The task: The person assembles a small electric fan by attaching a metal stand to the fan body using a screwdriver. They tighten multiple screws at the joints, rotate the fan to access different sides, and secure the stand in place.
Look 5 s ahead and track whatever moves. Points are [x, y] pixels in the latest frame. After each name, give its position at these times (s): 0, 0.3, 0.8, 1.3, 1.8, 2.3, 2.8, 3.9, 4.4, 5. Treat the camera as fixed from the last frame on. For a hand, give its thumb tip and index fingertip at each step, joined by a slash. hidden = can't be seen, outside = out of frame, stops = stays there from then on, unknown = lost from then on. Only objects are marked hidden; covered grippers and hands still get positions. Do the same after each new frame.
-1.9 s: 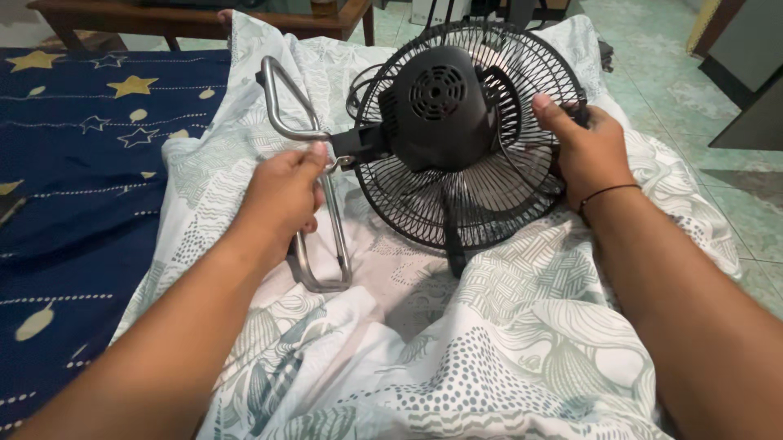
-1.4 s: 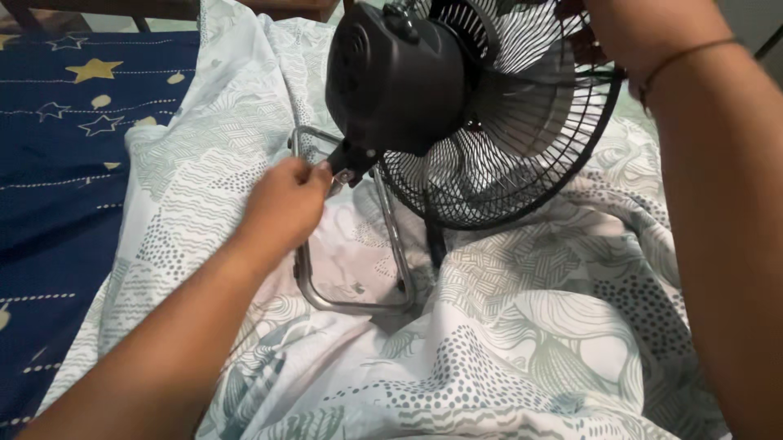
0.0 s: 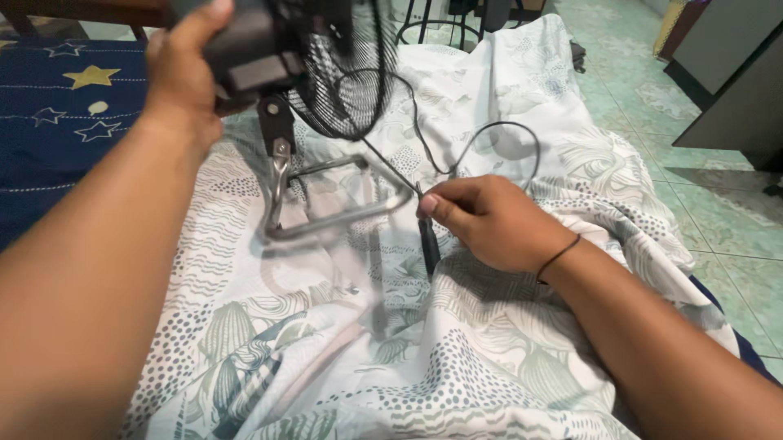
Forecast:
black electric fan with metal stand: [294, 79] [266, 77] [306, 128] [324, 143] [351, 146] [344, 146] [336, 147] [364, 146] [348, 152] [325, 132]
black power cord: [428, 165] [438, 132] [451, 152] hidden hidden hidden hidden hidden hidden [412, 236]
left hand: [219, 6]/[231, 11] outside [205, 88]/[259, 81] [237, 95]/[288, 104] [261, 93]/[316, 107] [263, 95]/[316, 117] [258, 109]/[299, 125] [257, 82]/[316, 98] [267, 111]/[308, 134] [231, 109]/[288, 104]
right hand: [425, 197]/[426, 216] [456, 140]/[454, 184] [425, 216]/[459, 224] [438, 131]/[447, 134] [370, 29]/[381, 18] [336, 44]/[351, 31] [395, 190]/[390, 183] [418, 93]/[411, 80] [424, 47]/[416, 34] [447, 251]/[433, 259]

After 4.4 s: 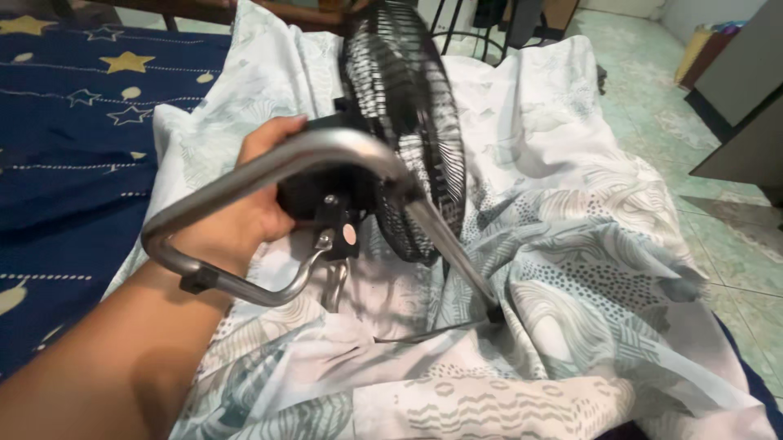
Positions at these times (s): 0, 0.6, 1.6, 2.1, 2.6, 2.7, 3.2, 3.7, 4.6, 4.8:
black electric fan with metal stand: [373, 159] [354, 138] [375, 126] [426, 93] [418, 108] [416, 111] [423, 105] [424, 113] [418, 130] [426, 126]
black power cord: hidden [435, 246] [454, 235] [470, 227] stops
left hand: [300, 114]/[336, 139] [268, 110]/[321, 109] [293, 76]/[342, 95] [362, 77]/[344, 73] [347, 61]/[345, 58] [349, 81]/[344, 69] [365, 68]/[362, 75] [364, 66]/[365, 78] [328, 86]/[344, 93] [351, 95]/[357, 85]
right hand: [458, 65]/[449, 51] [462, 262]/[447, 269] [507, 92]/[464, 110] [500, 63]/[504, 85] [496, 95]/[514, 102] [488, 100]/[515, 99] [495, 102]/[509, 111] [485, 165]/[491, 197] [548, 116]/[534, 129] [555, 117]/[542, 127]

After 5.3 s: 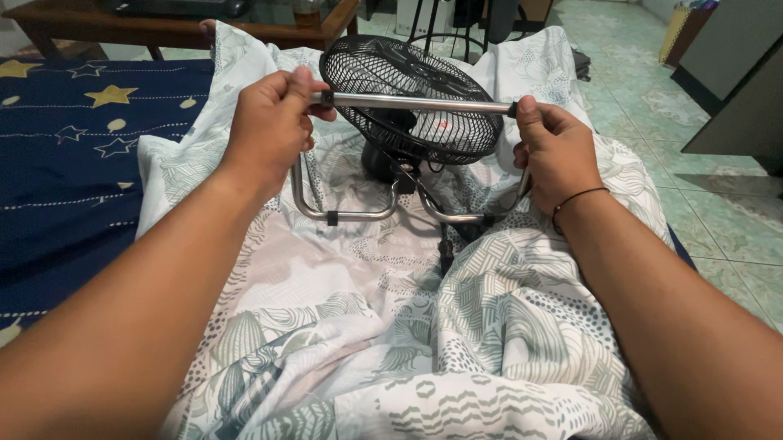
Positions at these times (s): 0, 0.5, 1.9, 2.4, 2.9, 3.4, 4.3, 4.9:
black electric fan with metal stand: [406, 120] [392, 123] [389, 116] [386, 116] [390, 116] [385, 107] [374, 105] [384, 100]
left hand: [313, 69]/[327, 93] [290, 108]/[292, 130] [285, 89]/[287, 79] [291, 83]/[291, 78] [294, 81]/[293, 76] [278, 66]/[276, 62] [271, 143]/[287, 151] [322, 180]/[259, 115]
right hand: [525, 101]/[514, 115] [479, 92]/[484, 114] [465, 69]/[489, 48] [466, 69]/[479, 54] [469, 76]/[481, 54] [490, 113]/[491, 116] [476, 153]/[471, 135] [488, 143]/[488, 129]

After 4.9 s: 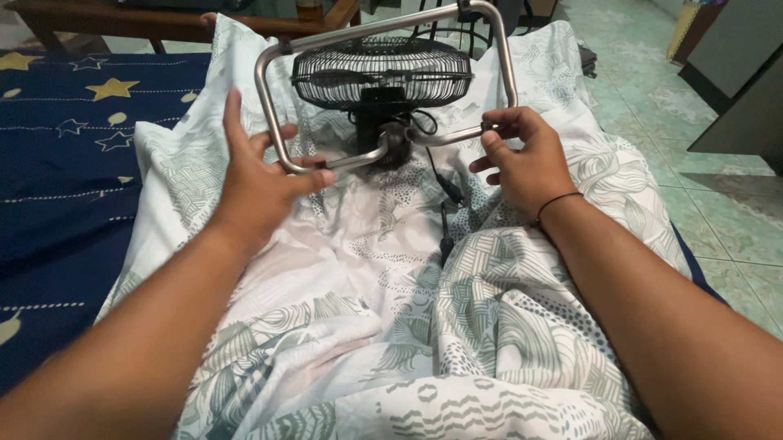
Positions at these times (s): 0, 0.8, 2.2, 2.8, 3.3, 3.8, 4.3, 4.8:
black electric fan with metal stand: [382, 92] [379, 94] [391, 51] [381, 76] [379, 84] [367, 111] [370, 110] [388, 97]
left hand: [320, 170]/[257, 105] [319, 169]/[277, 142] [315, 46]/[314, 46] [283, 52]/[302, 75] [275, 92]/[288, 96] [248, 153]/[269, 101] [246, 152]/[254, 115] [243, 115]/[215, 69]
right hand: [485, 136]/[486, 122] [483, 149]/[483, 137] [467, 68]/[485, 51] [468, 79]/[473, 83] [469, 106]/[474, 97] [456, 175]/[458, 135] [458, 171]/[470, 133] [545, 135]/[556, 105]

